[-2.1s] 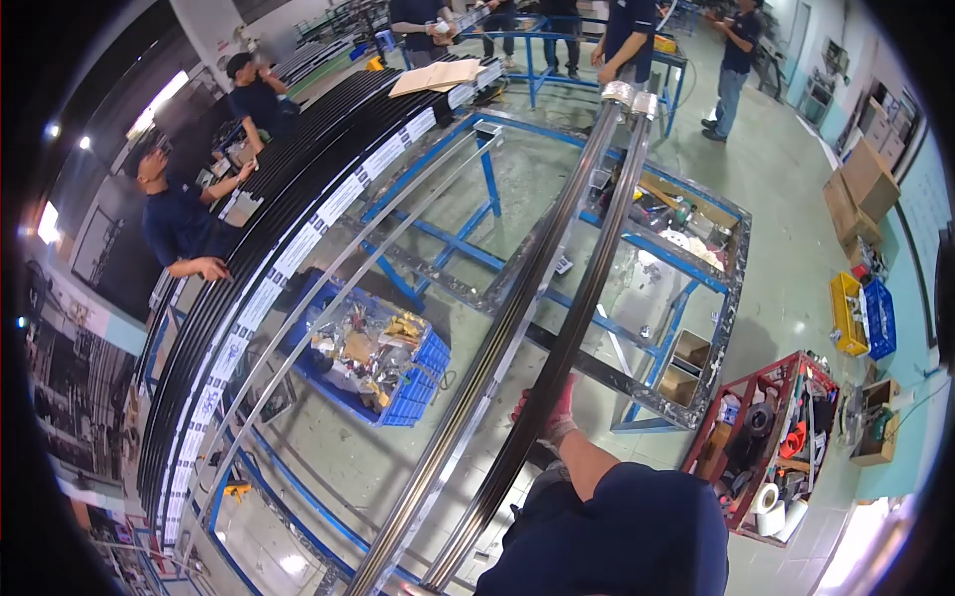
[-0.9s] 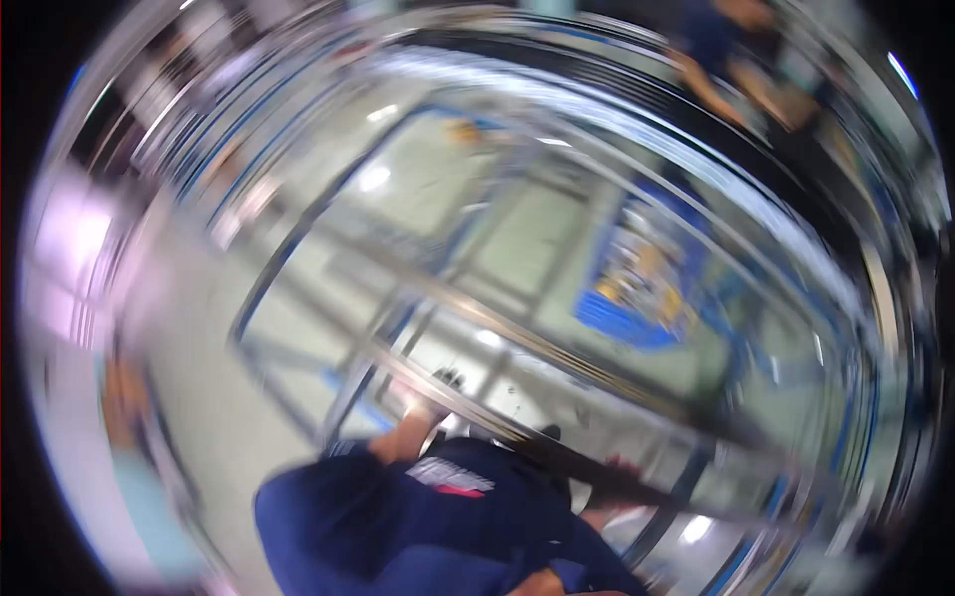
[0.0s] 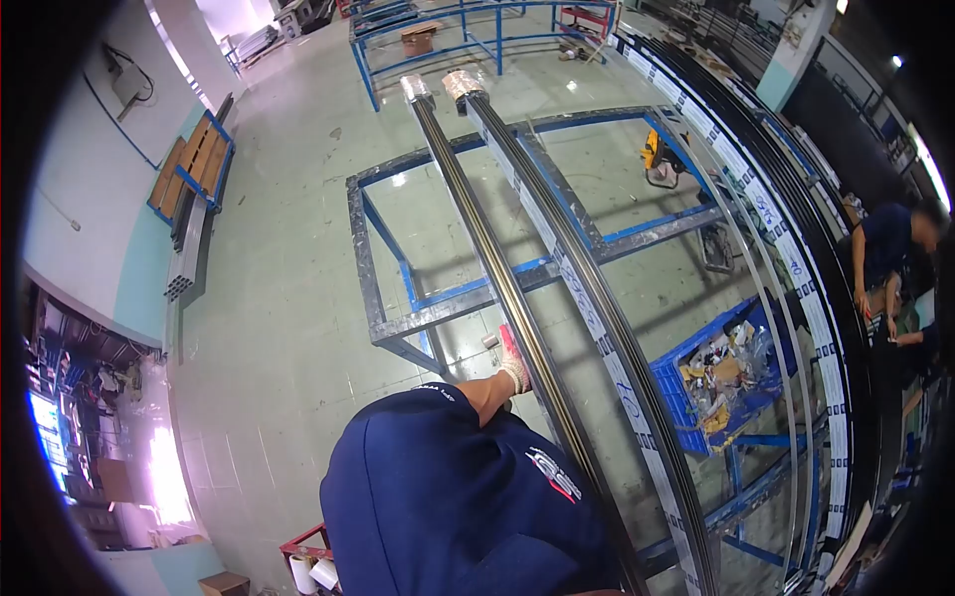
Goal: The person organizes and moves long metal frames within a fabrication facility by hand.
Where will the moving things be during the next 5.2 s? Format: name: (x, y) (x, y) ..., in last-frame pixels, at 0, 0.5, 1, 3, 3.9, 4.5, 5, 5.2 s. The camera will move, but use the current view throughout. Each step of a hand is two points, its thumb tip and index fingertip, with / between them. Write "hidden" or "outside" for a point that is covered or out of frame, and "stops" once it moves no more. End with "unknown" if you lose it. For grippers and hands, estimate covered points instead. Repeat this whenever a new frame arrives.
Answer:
long dark metal profile with wrapped ends: (575, 440) (577, 447) (568, 441) (566, 463) (581, 484) (601, 517) (606, 508) (598, 493)
left hand: (497, 327)/(544, 340) (496, 327)/(543, 343) (509, 329)/(545, 344) (523, 345)/(536, 348) (586, 388)/(578, 374) (593, 439)/(587, 429) (574, 458)/(590, 430) (576, 454)/(588, 429)
right hand: (647, 530)/(638, 495) (642, 548)/(638, 510) (624, 584)/(634, 544) (628, 544)/(623, 534) (633, 541)/(629, 531) (603, 562)/(588, 565) (640, 534)/(646, 549) (631, 506)/(638, 523)

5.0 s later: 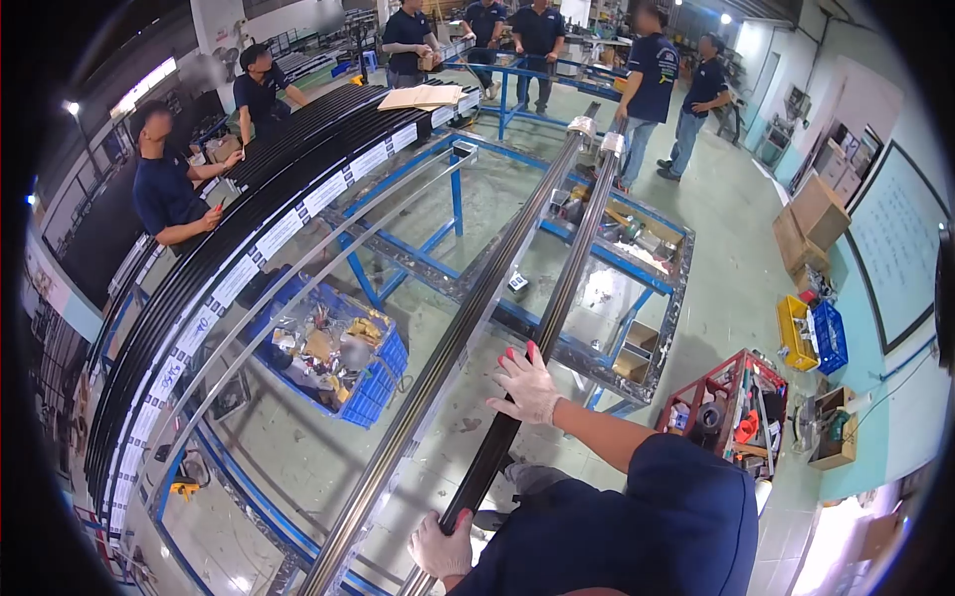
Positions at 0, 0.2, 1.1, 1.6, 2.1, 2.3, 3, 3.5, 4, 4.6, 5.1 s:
long dark metal profile with wrapped ends: (489, 454) (481, 474) (493, 451) (523, 384) (514, 406) (499, 435) (458, 515) (444, 542) (438, 546) (442, 544) (467, 498)
left hand: (467, 516)/(436, 517) (464, 516)/(437, 518) (445, 515)/(439, 520) (442, 508)/(432, 511) (446, 518)/(438, 518) (446, 513)/(439, 516) (440, 530)/(432, 530) outside outside (422, 550)/(415, 550) (418, 547)/(416, 549)
right hand: (491, 403)/(501, 377) (471, 441)/(483, 412) (494, 396)/(500, 375) (554, 250)/(559, 239) (542, 272)/(550, 261) (520, 326)/(528, 309) (441, 510)/(453, 503) (440, 510)/(455, 505) (438, 512)/(453, 507) (428, 529)/(445, 517) (478, 444)/(488, 423)

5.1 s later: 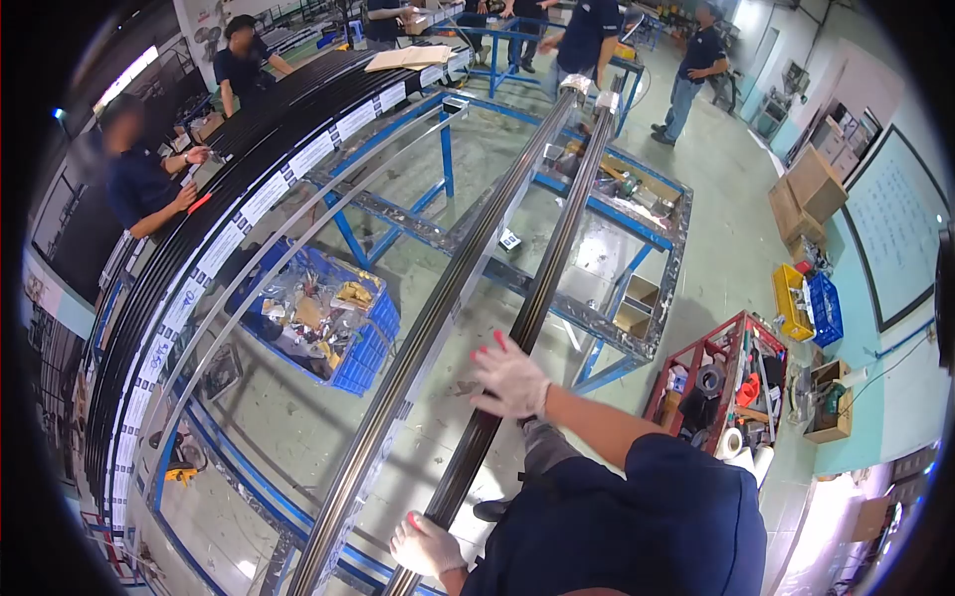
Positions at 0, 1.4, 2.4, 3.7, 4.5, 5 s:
long dark metal profile with wrapped ends: (466, 462) (516, 406) (494, 448) (474, 457) (481, 465) (480, 450)
left hand: (415, 518)/(413, 520) (417, 509)/(418, 522) (419, 509)/(414, 515) outside outside (372, 588)/outside
right hand: (476, 401)/(485, 378) (549, 192)/(556, 190) (497, 314)/(508, 297) (472, 491)/(438, 473) (474, 482)/(441, 469) (455, 488)/(430, 475)

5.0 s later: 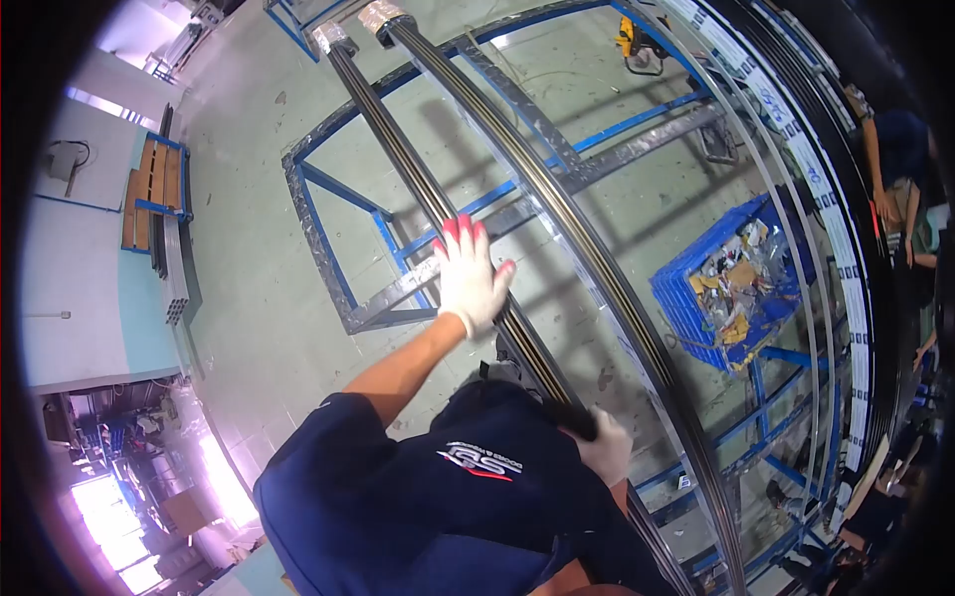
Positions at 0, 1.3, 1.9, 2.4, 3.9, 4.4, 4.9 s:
long dark metal profile with wrapped ends: (560, 395) (506, 382) stops
wider long dark metal profile with wrapped ends: (645, 350) (591, 305) (602, 306) (609, 354) hidden (654, 320) (642, 295)
left hand: (507, 264)/(475, 222) (427, 41)/(431, 38) (500, 108)/(495, 107) (646, 286)/(645, 271) unknown
right hand: (574, 425)/(596, 407) (669, 362)/(677, 367) (657, 336)/(661, 334) (659, 353)/(665, 358) unknown

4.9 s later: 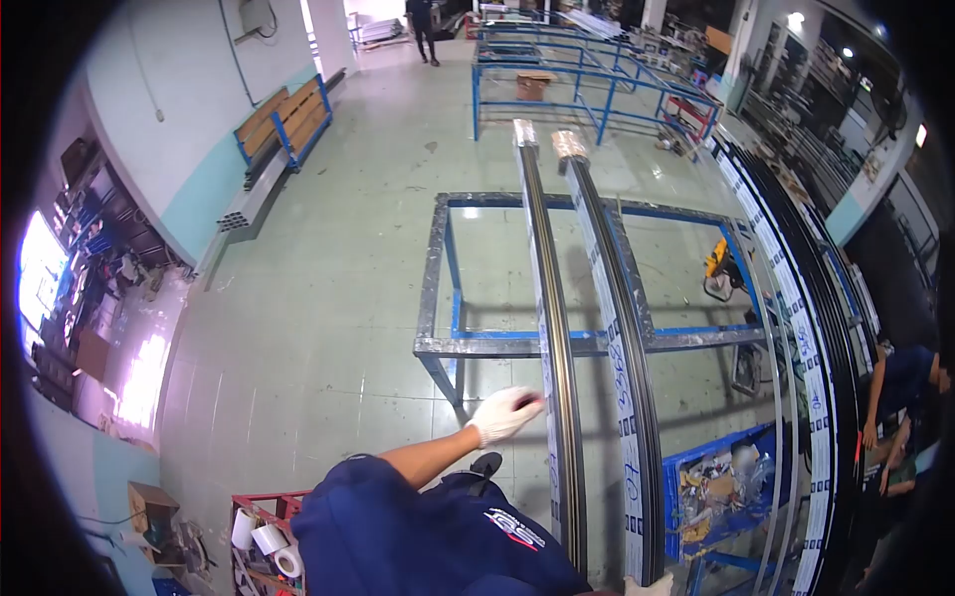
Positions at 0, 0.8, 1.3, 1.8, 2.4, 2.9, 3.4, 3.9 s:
long dark metal profile with wrapped ends: (569, 477) (569, 477) (569, 477) (573, 484) (559, 499) (601, 539) stops
left hand: (541, 407)/(537, 402) (526, 333)/(498, 305) (465, 439)/(449, 423) (496, 437)/(483, 415) (548, 427)/(560, 460) (585, 501)/(571, 513) (505, 594)/(511, 576) unknown
right hand: (622, 579)/(676, 571) (625, 585)/(676, 567) (627, 572)/(669, 557) (550, 519)/(595, 490) (571, 562)/(601, 568) outside outside unknown

